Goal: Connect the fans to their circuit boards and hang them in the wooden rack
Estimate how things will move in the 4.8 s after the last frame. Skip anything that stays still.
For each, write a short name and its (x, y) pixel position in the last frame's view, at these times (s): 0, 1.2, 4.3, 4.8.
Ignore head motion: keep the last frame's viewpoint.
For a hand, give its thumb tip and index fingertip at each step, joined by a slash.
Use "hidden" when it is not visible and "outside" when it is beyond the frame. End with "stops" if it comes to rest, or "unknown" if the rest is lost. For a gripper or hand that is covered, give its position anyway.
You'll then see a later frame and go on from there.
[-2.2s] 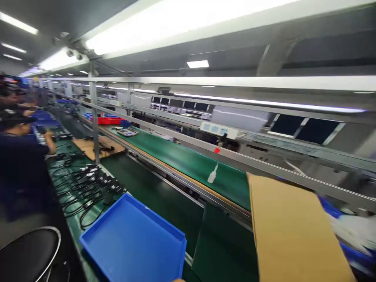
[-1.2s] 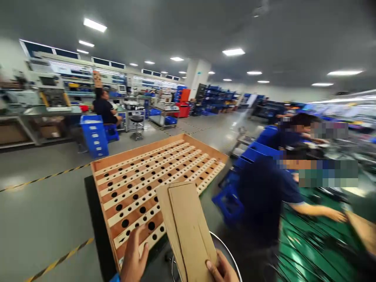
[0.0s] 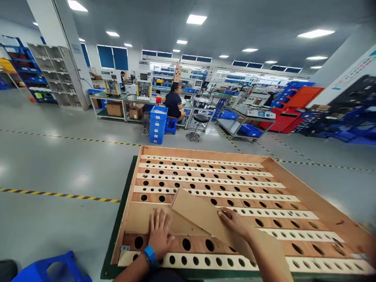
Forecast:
brown cardboard strip: (162, 220) hidden (189, 234) (189, 234)
brown cardboard strip: (209, 219) (200, 231) (256, 221) (256, 221)
brown cardboard strip: (220, 226) (219, 230) (329, 213) (329, 213)
right hand: (220, 212)/(219, 212) (232, 224)/(228, 224) unknown

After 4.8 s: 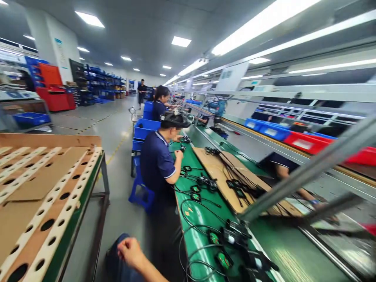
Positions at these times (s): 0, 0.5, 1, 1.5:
right hand: (119, 244)/(118, 249) (205, 198)/(201, 197) (200, 192)/(196, 194) (203, 195)/(200, 197)

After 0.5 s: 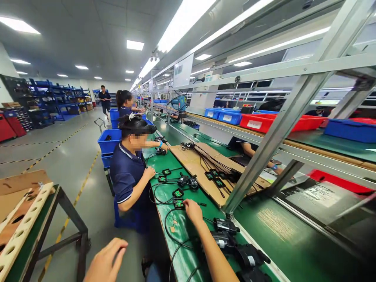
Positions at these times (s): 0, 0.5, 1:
left hand: (122, 250)/(126, 249) (147, 248)/(151, 245) (140, 253)/(144, 253)
right hand: (187, 203)/(184, 203) (182, 197)/(180, 199) (184, 200)/(183, 203)

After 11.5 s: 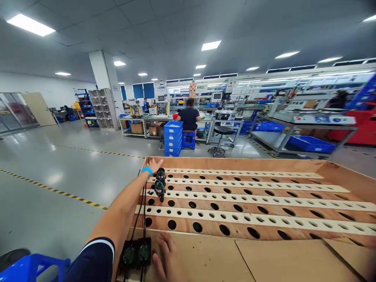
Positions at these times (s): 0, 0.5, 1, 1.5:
right hand: (159, 255)/(157, 241) outside unknown

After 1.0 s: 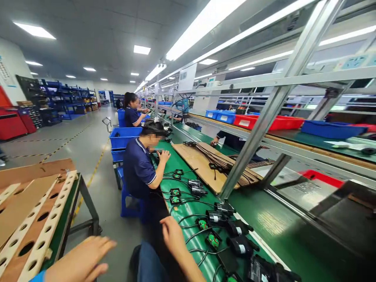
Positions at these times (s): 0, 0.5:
left hand: (114, 256)/(122, 243) (166, 208)/(164, 204)
right hand: (167, 226)/(161, 224) (182, 188)/(180, 189)

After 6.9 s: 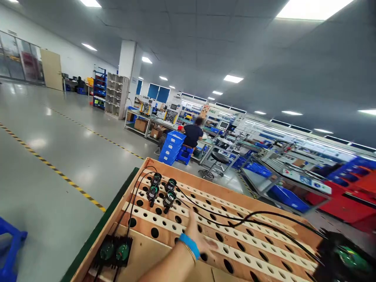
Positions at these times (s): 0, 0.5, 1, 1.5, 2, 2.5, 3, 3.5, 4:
pair of black fans with wired circuit boards: hidden hidden (149, 256) (140, 256) (140, 256) hidden hidden hidden hidden

